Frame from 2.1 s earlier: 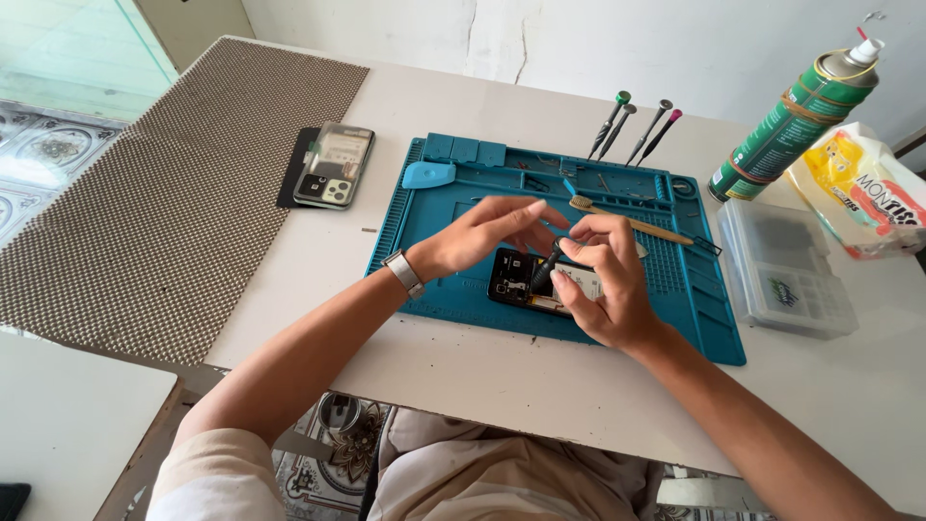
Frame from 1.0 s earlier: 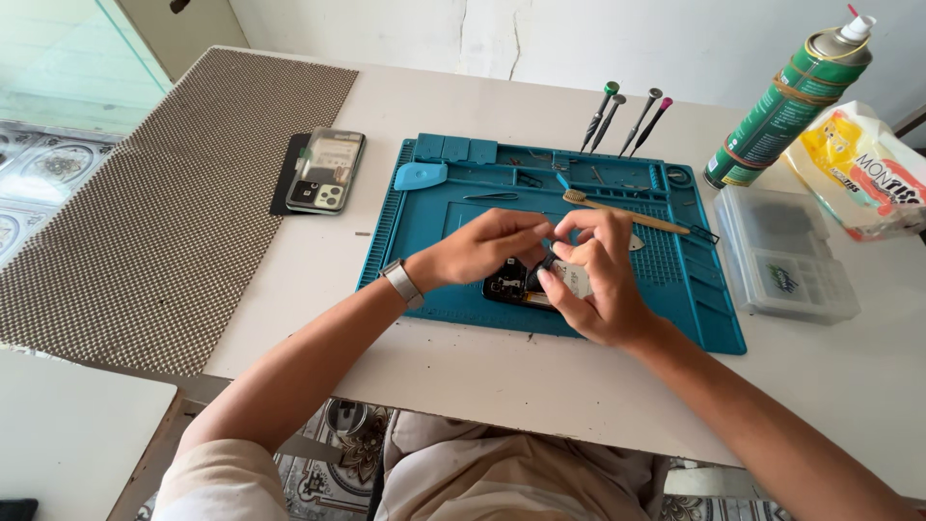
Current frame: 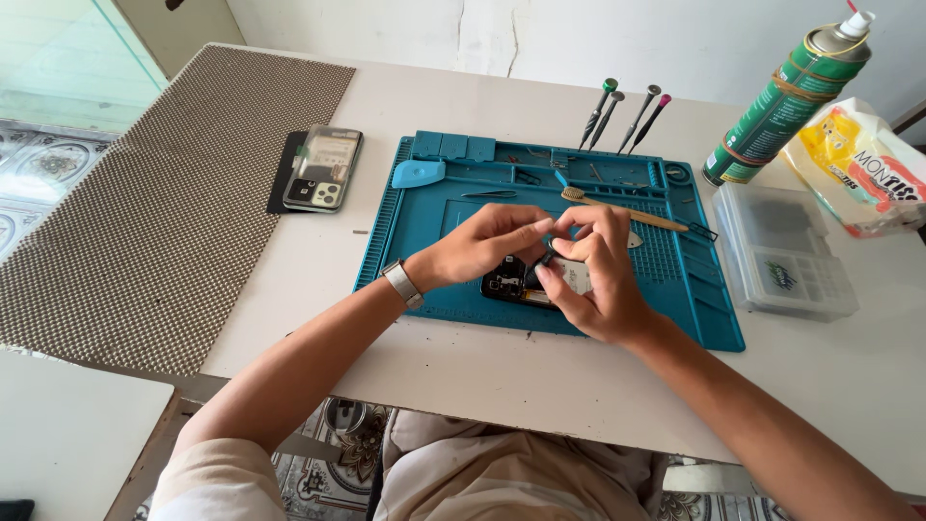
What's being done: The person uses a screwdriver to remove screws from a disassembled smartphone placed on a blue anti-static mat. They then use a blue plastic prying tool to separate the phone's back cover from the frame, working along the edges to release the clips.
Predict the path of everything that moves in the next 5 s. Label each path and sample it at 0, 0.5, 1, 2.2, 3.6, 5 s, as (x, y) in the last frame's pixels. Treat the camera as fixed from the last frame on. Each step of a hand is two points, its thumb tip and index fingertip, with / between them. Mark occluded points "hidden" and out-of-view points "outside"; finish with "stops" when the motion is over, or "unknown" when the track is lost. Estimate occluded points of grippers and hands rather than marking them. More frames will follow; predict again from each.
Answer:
black and silver screwdriver: (543, 262) (545, 262) (545, 262) (544, 261) (555, 255) (623, 201)
left hand: (548, 224)/(554, 250) (545, 228)/(561, 245) (534, 215)/(556, 232) (536, 212)/(538, 233) (532, 248)/(523, 247) (501, 213)/(498, 209)
right hand: (544, 271)/(559, 249) (542, 272)/(559, 250) (543, 268)/(563, 249) (535, 278)/(557, 254) (551, 265)/(581, 231) (618, 204)/(645, 174)

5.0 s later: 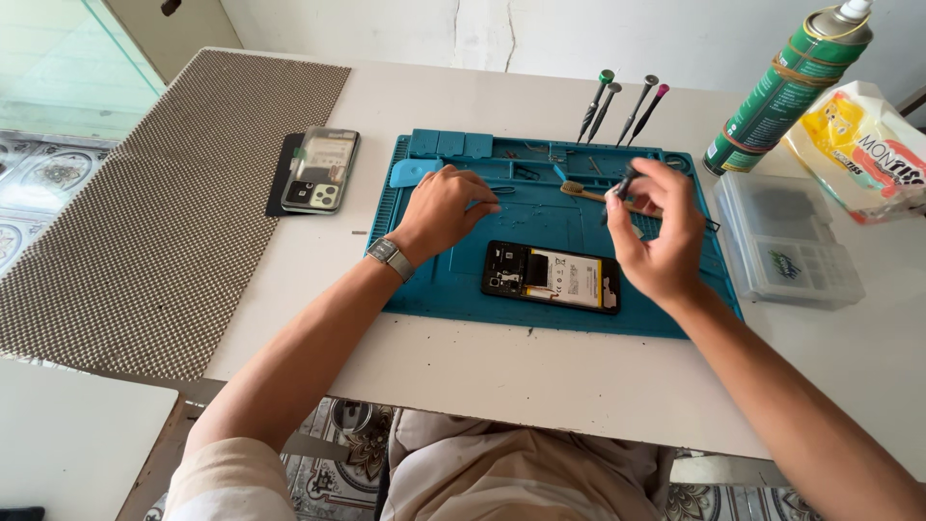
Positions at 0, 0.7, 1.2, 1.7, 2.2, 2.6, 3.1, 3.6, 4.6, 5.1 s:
black disassembled smartphone: (551, 276) (555, 276) (559, 273) (550, 275) (550, 279) (552, 280) (559, 282) (571, 250) (507, 200) (483, 214)
black and silver screwdriver: (618, 194) (627, 216) (629, 239) hidden hidden hidden hidden hidden (624, 301) (642, 230)
blue plastic prying card: (412, 172) (412, 172) (412, 172) (429, 168) (429, 159) (547, 227) (573, 226) (604, 211) (642, 257) (657, 236)
left hand: (496, 209)/(494, 205) (524, 310)/(522, 243) (522, 308)/(531, 238) (440, 181)/(418, 145) (441, 164)/(437, 142) (544, 231)/(542, 218) (538, 209)/(547, 201) (573, 287)/(569, 198) (505, 181)/(497, 183) (495, 167)/(479, 207)
right hand: (613, 198)/(639, 166) (622, 229)/(628, 203) (582, 251)/(587, 235) (571, 271)/(591, 261) (573, 277)/(590, 266) (567, 281)/(581, 260) (584, 238)/(580, 235) (604, 219)/(579, 226) (600, 284)/(613, 259) (641, 248)/(649, 238)

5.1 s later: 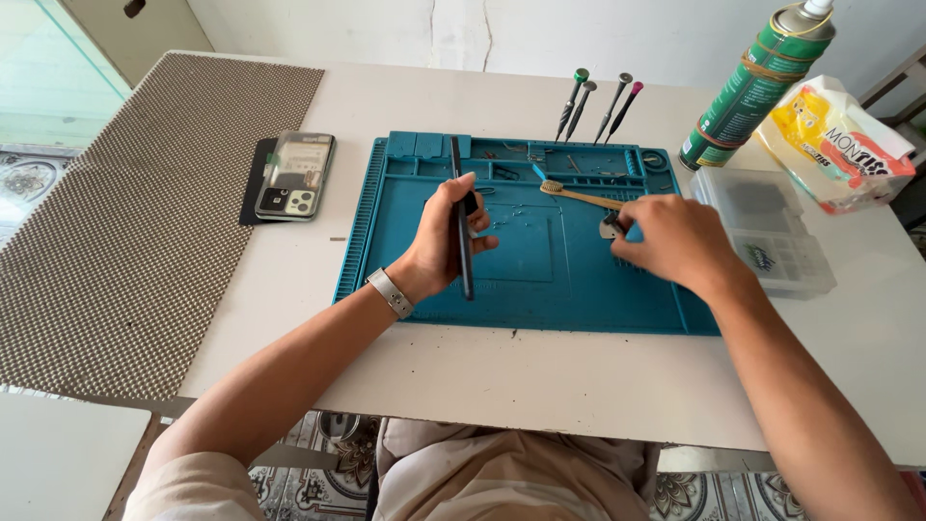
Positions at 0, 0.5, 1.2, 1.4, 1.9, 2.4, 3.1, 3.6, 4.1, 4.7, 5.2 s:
black disassembled smartphone: (462, 217) (482, 215) (505, 241) (521, 251) (524, 251) (527, 251) (527, 254) (525, 255) (521, 253) (527, 241) (517, 245)
blue plastic prying card: (634, 233) (612, 236) (572, 240) (590, 238) (587, 247) (593, 250) (595, 253) (594, 257) (582, 261) (596, 226) (580, 248)
left hand: (471, 170)/(458, 210) (485, 187)/(497, 177) (479, 193)/(500, 188) (517, 229)/(516, 205) (524, 243)/(518, 219) (531, 254)/(529, 200) (534, 260)/(536, 216) (533, 265)/(533, 212) (527, 266)/(530, 222) (536, 259)/(535, 202) (528, 262)/(540, 223)
right hand: (620, 245)/(627, 235) (569, 240)/(575, 265) (572, 234)/(581, 235) (580, 240)/(593, 233) (572, 258)/(589, 242) (576, 261)/(601, 250) (582, 258)/(606, 248) (575, 266)/(602, 255) (565, 273)/(584, 260) (581, 231)/(592, 223) (564, 258)/(559, 248)

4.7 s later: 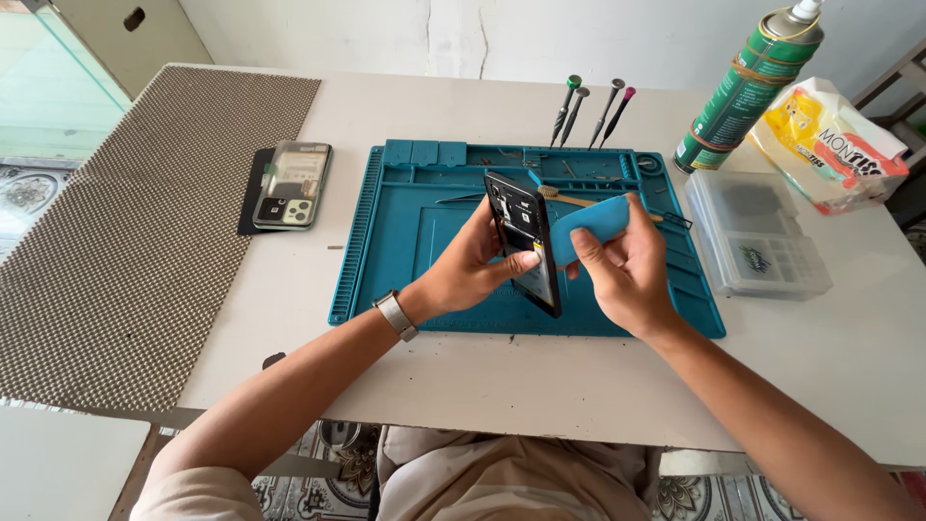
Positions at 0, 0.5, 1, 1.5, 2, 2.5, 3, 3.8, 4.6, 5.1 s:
black disassembled smartphone: (524, 243) (514, 248) (510, 255) (509, 256) (517, 256) stops
blue plastic prying card: (590, 229) (573, 251) (559, 281) (560, 289) (569, 288) (579, 260) (577, 259) (588, 255) (580, 262) (582, 248)
left hand: (533, 261)/(531, 205) (524, 264)/(537, 225) (526, 317)/(539, 239) (527, 322)/(542, 245) (531, 324)/(543, 244) (542, 298)/(535, 240) (533, 299)/(534, 236) (536, 304)/(540, 221) (532, 303)/(538, 217) (533, 295)/(543, 228)
right hand: (577, 233)/(588, 225) (560, 260)/(555, 251) (542, 287)/(549, 284) (540, 289)/(551, 289) (545, 286)/(553, 286) (562, 266)/(559, 263) (557, 264)/(550, 258) (568, 261)/(567, 256) (559, 269)/(556, 268) (562, 271)/(567, 260)

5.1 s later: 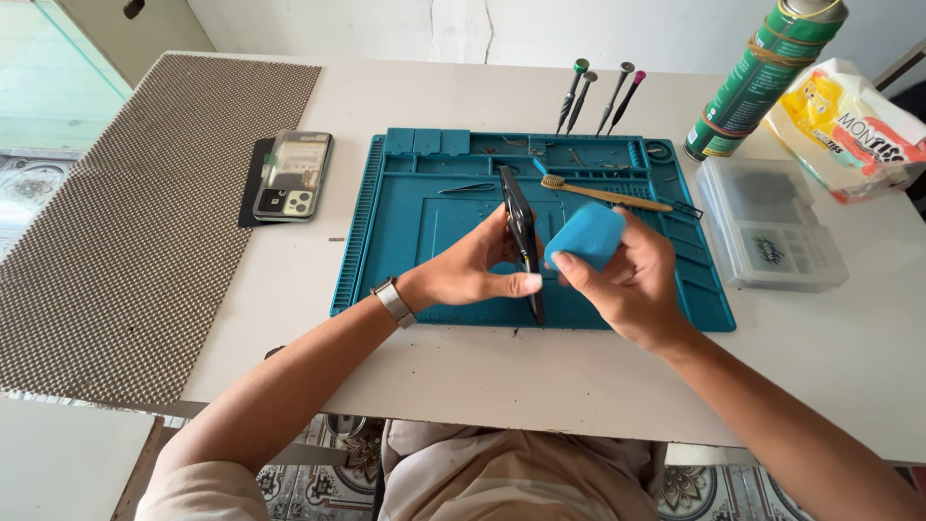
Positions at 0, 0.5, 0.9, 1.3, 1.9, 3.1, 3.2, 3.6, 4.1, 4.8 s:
black disassembled smartphone: (522, 242) (525, 254) (518, 246) (521, 244) (520, 242) (519, 239) (519, 238) (521, 237) (511, 224) (520, 208)
blue plastic prying card: (584, 239) (576, 266) (568, 267) (571, 264) (569, 250) (562, 262) (562, 261) (562, 254) (562, 258) (576, 244)
left hand: (535, 288)/(545, 217) (520, 274)/(539, 241) (511, 257)/(531, 237) (515, 250)/(534, 233) (515, 245)/(532, 232) (516, 243)/(532, 225) (518, 244)/(532, 225) (520, 237)/(537, 221) (515, 228)/(526, 202) (527, 240)/(515, 193)
right hand: (563, 262)/(569, 251) (564, 274)/(557, 269) (555, 273)/(550, 265) (558, 268)/(555, 264) (559, 262)/(558, 226) (549, 268)/(553, 246) (548, 268)/(551, 246) (542, 263)/(547, 251) (546, 266)/(553, 261) (569, 247)/(561, 229)

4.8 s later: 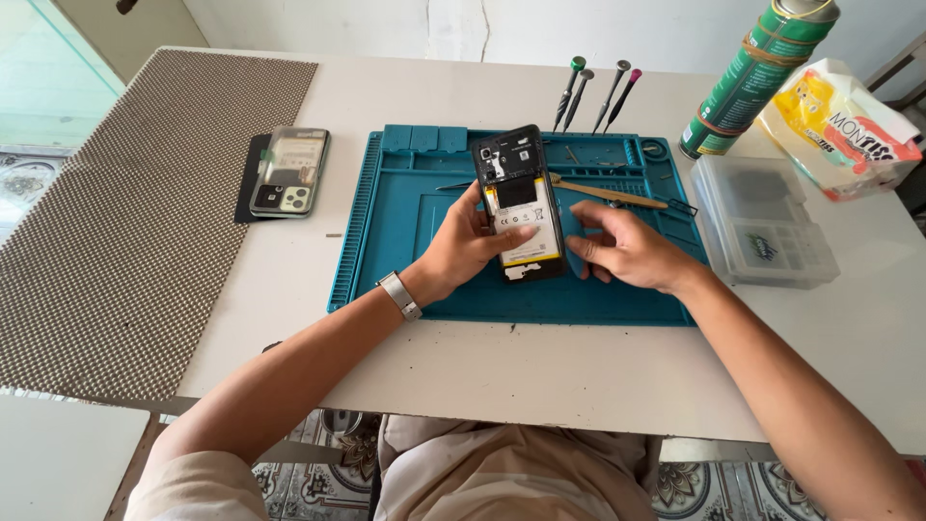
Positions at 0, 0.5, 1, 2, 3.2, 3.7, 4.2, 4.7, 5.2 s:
black disassembled smartphone: (519, 204) (516, 204) (505, 215) (499, 220) (518, 237) (509, 231) (498, 213) (504, 220) (506, 229)
blue plastic prying card: (574, 240) (566, 237) (542, 266) (533, 291) (536, 317) stops
left hand: (526, 236)/(515, 190) (527, 235)/(517, 195) (510, 205)/(518, 194) (514, 210)/(510, 205) (531, 223)/(534, 222) (524, 211)/(525, 212) (505, 183)/(514, 213) (515, 198)/(522, 215) (520, 212)/(519, 221)
right hand: (567, 243)/(559, 226) (567, 244)/(551, 213) (529, 265)/(516, 249) (517, 295)/(516, 301) (509, 334)/(516, 348) (498, 331)/(513, 351) (512, 305)/(501, 331) (520, 288)/(510, 316) (514, 300)/(512, 327)

